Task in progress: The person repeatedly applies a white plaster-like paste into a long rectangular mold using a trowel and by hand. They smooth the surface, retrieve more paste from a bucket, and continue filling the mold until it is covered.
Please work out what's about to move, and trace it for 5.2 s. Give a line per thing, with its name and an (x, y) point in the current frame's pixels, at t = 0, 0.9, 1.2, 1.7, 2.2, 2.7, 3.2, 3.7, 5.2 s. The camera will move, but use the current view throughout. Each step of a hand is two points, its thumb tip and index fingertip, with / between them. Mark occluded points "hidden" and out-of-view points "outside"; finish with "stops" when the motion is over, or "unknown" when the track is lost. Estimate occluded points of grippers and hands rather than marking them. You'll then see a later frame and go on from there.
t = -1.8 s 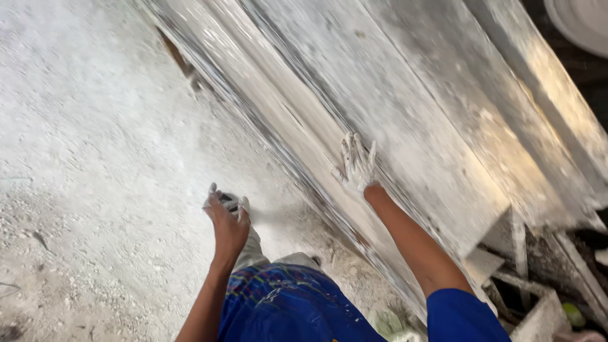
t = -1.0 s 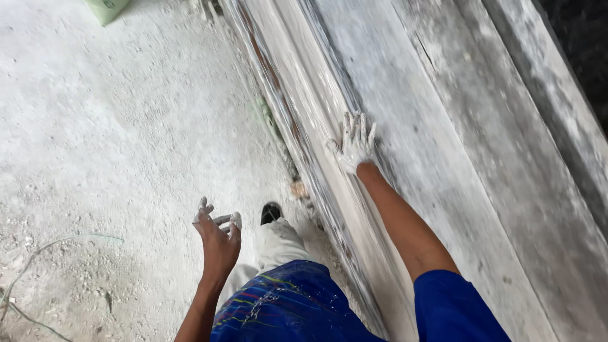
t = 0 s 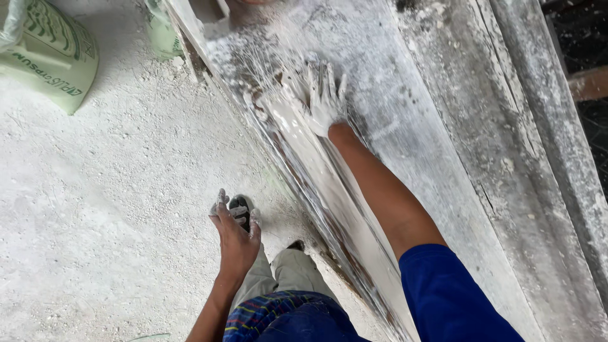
left hand: (254, 222)/(223, 192) (242, 197)/(212, 166) (250, 196)/(218, 165) (270, 218)/(237, 191) outside/(346, 341) outside outside outside outside
right hand: (296, 99)/(315, 65) (300, 94)/(294, 96) (276, 142)/(280, 111) (297, 165)/(299, 135) (399, 298)/(397, 273) outside outside outside outside

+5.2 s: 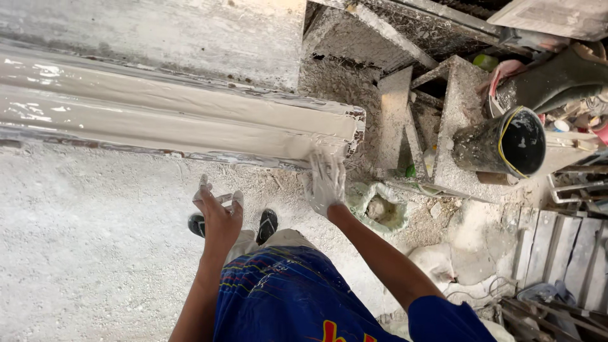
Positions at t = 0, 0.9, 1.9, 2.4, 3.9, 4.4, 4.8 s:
left hand: (236, 201)/(202, 181) (250, 199)/(216, 181) (238, 197)/(201, 182) (170, 231)/(118, 222) outside outside unknown
right hand: (304, 175)/(314, 152) (295, 168)/(298, 145) (307, 163)/(315, 141) (222, 162)/(223, 123) outside outside unknown

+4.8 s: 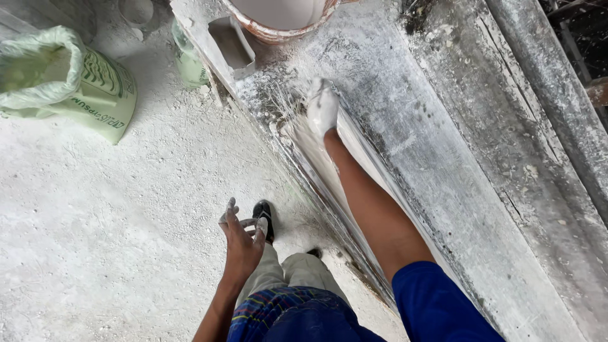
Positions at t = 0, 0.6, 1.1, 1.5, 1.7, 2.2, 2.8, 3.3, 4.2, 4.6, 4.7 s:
long plaster-filled mold: (356, 209) (356, 209) (364, 257) (351, 255) (354, 248) (356, 241) (360, 251) (362, 249) (362, 246) (363, 247) (362, 252)
left hand: (260, 229)/(232, 200) (336, 217)/(342, 196) (419, 237)/(416, 232) (413, 240)/(411, 234) (436, 221)/(431, 218) (413, 214)/(409, 213) (413, 221)/(410, 222) (407, 219)/(403, 220) (416, 221)/(414, 220) (416, 224)/(413, 223) (419, 226)/(415, 224)
right hand: (318, 89)/(316, 92) (404, 213)/(396, 208) (409, 334)/(398, 335) (398, 337)/(391, 337) (403, 337)/(397, 336) (407, 321)/(400, 321) (401, 331)/(395, 330) (408, 335)/(403, 337) (405, 328)/(397, 330) (408, 332)/(400, 332) (411, 333)/(402, 333)

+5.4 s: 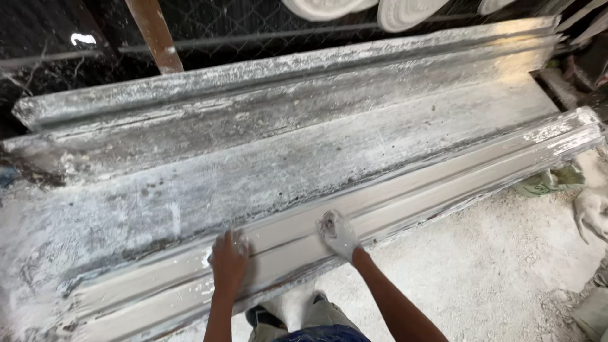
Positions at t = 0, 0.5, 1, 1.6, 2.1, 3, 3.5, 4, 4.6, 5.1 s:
thin green wire loop: hidden hidden hidden outside outside hidden hidden hidden (369, 172) (330, 209)
thin green wire loop: hidden hidden hidden hidden hidden hidden hidden hidden (356, 120) (340, 111)
left hand: (245, 241)/(232, 228) (292, 209)/(277, 192) (364, 185)/(345, 168) (365, 184)/(350, 167) (363, 184)/(346, 169) (372, 186)/(351, 174) (376, 185)/(354, 173) (370, 185)/(351, 172) (359, 178)/(354, 171) (330, 218)/(322, 215)
right hand: (322, 222)/(325, 221) (399, 111)/(401, 102) outside outside outside outside unknown

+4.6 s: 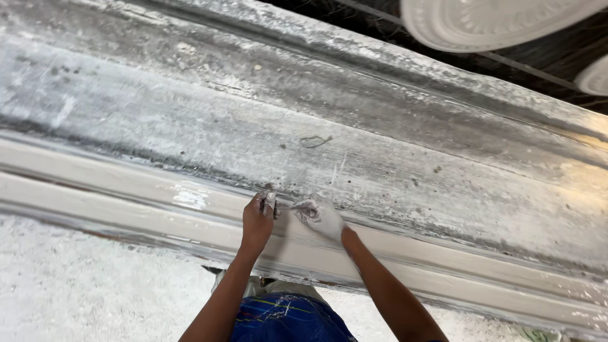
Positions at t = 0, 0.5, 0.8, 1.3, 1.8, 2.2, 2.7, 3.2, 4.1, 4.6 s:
thin green wire loop: (290, 206) (207, 221) (116, 241) outside outside outside outside outside hidden hidden
thin green wire loop: (314, 142) (308, 123) (205, 132) outside outside outside stops
left hand: (269, 206)/(272, 196) (198, 231)/(195, 223) (102, 251)/(103, 243) outside outside outside outside outside outside outside
right hand: (304, 214)/(301, 202) (313, 120)/(311, 116) (209, 133)/(206, 128) (5, 154)/(3, 150) outside outside outside outside outside outside

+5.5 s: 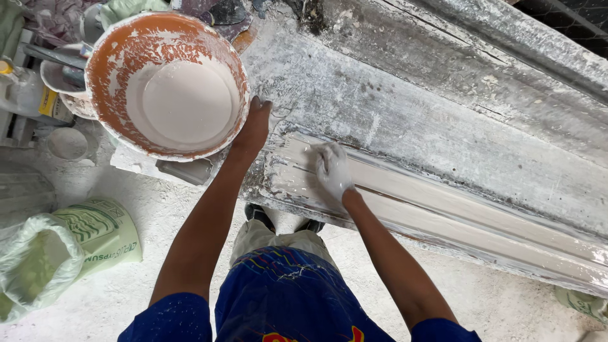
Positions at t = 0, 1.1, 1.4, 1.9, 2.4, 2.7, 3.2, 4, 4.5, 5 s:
thin green wire loop: (277, 112) (290, 127) (280, 137) (270, 138) (288, 142) hidden hidden hidden hidden hidden
left hand: (268, 113)/(265, 102) (283, 129)/(284, 119) (276, 144)/(273, 130) (259, 142)/(259, 133) (271, 146)/(273, 141) (284, 155)/(294, 150) (283, 153)/(281, 154) (285, 156)/(286, 155) (282, 159)/(285, 158) (287, 158)/(288, 157)
right hand: (321, 162)/(315, 151) (294, 135)/(294, 128) (283, 152)/(281, 130) (277, 143)/(274, 134) (307, 155)/(307, 149) (308, 159)/(307, 150) (316, 167)/(311, 161) (306, 164)/(305, 156) (307, 161)/(303, 156) (311, 177)/(309, 160)

